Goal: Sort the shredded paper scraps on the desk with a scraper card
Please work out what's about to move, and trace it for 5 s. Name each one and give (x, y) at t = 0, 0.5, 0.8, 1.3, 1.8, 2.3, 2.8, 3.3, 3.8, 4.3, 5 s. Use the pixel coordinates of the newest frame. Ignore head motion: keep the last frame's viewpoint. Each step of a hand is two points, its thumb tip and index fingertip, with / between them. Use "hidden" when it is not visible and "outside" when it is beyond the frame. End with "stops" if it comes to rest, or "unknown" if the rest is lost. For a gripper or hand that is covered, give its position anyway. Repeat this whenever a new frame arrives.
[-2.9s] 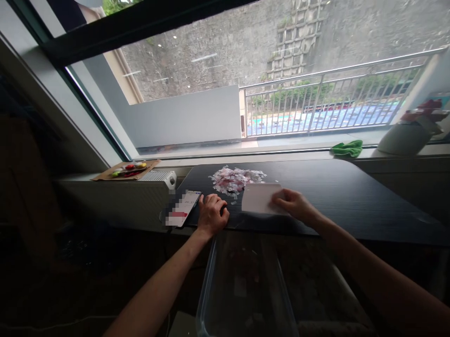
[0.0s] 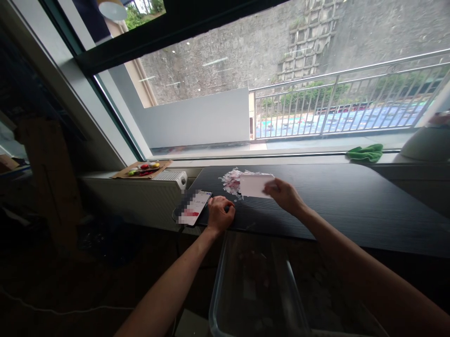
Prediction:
white scraper card: (257, 185) (259, 188) (252, 192) (266, 194) (269, 201) (267, 210) (269, 213) (264, 211) (261, 201) (250, 188) (263, 203)
pile of shredded paper scraps: (238, 180) (240, 180) (245, 178) (248, 181) (248, 181) (248, 181) (248, 181) (248, 181) (246, 181) (240, 179) (248, 182)
right hand: (263, 190)/(265, 189) (266, 191)/(267, 192) (261, 194)/(262, 194) (274, 198)/(275, 197) (277, 201)/(277, 200) (274, 211)/(274, 209) (277, 214)/(277, 212) (272, 211)/(273, 210) (267, 202)/(269, 201) (255, 190)/(258, 189) (269, 205)/(269, 203)

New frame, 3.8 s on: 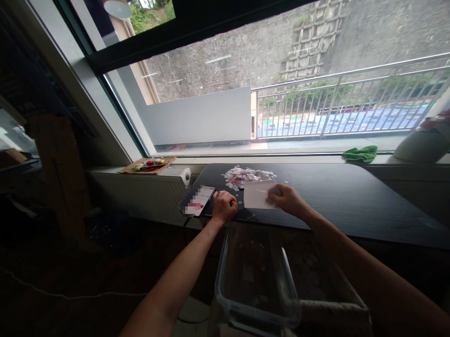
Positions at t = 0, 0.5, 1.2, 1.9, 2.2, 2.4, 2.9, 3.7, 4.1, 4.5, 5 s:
white scraper card: (261, 195) (250, 182) (262, 196) (258, 199) (259, 202) (269, 206) (286, 188) (262, 183) (271, 184) (266, 191) (282, 198)
left hand: (232, 201)/(236, 204) (230, 199)/(234, 201) (228, 196)/(233, 200) (232, 199)/(235, 201) (233, 214)/(237, 213) (242, 223)/(247, 222) (227, 201)/(231, 197) (233, 198)/(237, 196) (233, 200)/(237, 200) stops
right hand: (266, 195)/(268, 194) (255, 184)/(258, 184) (268, 198)/(268, 196) (264, 199)/(265, 198) (264, 204)/(266, 202) (275, 206)/(276, 204) (293, 191)/(293, 193) (270, 187)/(271, 188) (279, 186)/(283, 187) (272, 190)/(274, 189) (289, 196)/(286, 194)

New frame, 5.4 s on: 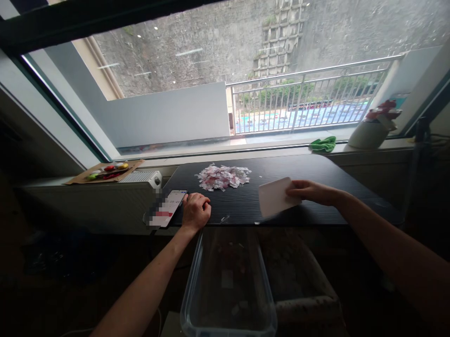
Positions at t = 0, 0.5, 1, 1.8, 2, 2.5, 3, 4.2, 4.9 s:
white scraper card: (278, 198) (277, 202) (249, 175) (241, 181) (239, 182) (240, 190) (243, 186) (248, 195) (243, 198)
left hand: (206, 203)/(210, 204) (206, 203)/(210, 204) (207, 204)/(211, 205) (209, 205)/(213, 204) (208, 205)/(212, 204) (213, 208)/(218, 205) (216, 211)/(219, 205) (213, 206)/(215, 203) (212, 207)/(216, 203)
right hand: (284, 195)/(282, 194) (286, 197)/(282, 197) (252, 179)/(254, 178) unknown

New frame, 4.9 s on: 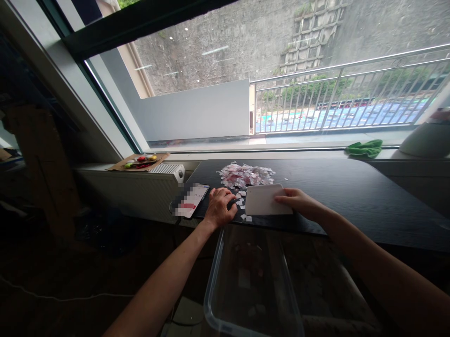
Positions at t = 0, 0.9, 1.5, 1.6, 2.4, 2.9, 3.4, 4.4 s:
white scraper card: (266, 199) (270, 201) (256, 190) (260, 193) (270, 202) (270, 200) (271, 206) (265, 204)
right hand: (271, 201)/(270, 199) (275, 200)/(274, 198) (264, 191)/(268, 191) (267, 195)/(271, 195) (274, 203)/(273, 200) (275, 200)/(275, 198) (277, 205)/(275, 202) (271, 204)/(269, 201)

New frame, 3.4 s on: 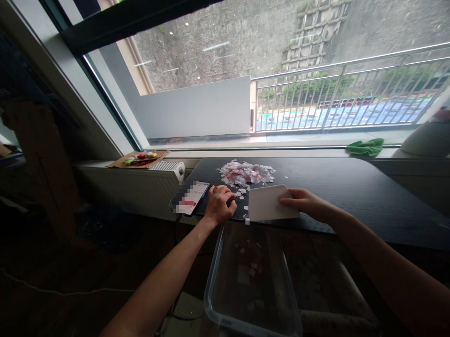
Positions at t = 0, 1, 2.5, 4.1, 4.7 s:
white scraper card: (271, 203) (266, 202) (265, 184) (270, 188) (279, 183)
right hand: (277, 203)/(275, 199) (272, 201)/(269, 198) (270, 187)/(273, 187) (279, 189)/(282, 191) (289, 185)/(288, 184)

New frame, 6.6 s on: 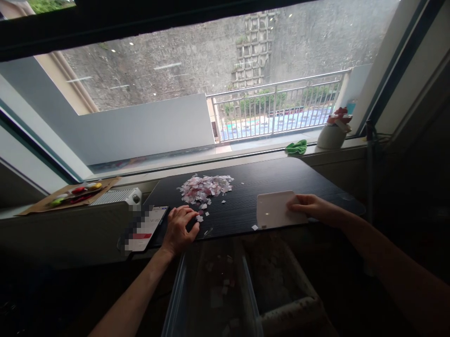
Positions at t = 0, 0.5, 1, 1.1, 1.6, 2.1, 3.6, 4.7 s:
white scraper card: (278, 209) (277, 212) (234, 200) (236, 203) (239, 202) (234, 199) (266, 197) (275, 206)
left hand: (197, 222)/(199, 216) (196, 222)/(198, 220) (205, 220)/(210, 214) (206, 222)/(211, 216) (208, 226)/(213, 220) (208, 225)/(211, 219) stops
right hand: (286, 209)/(284, 206) (287, 209)/(284, 209) (240, 201)/(243, 201) (241, 203)/(244, 202) (245, 202)/(249, 204) (240, 200)/(244, 202) (268, 197)/(270, 197) (282, 208)/(282, 204)

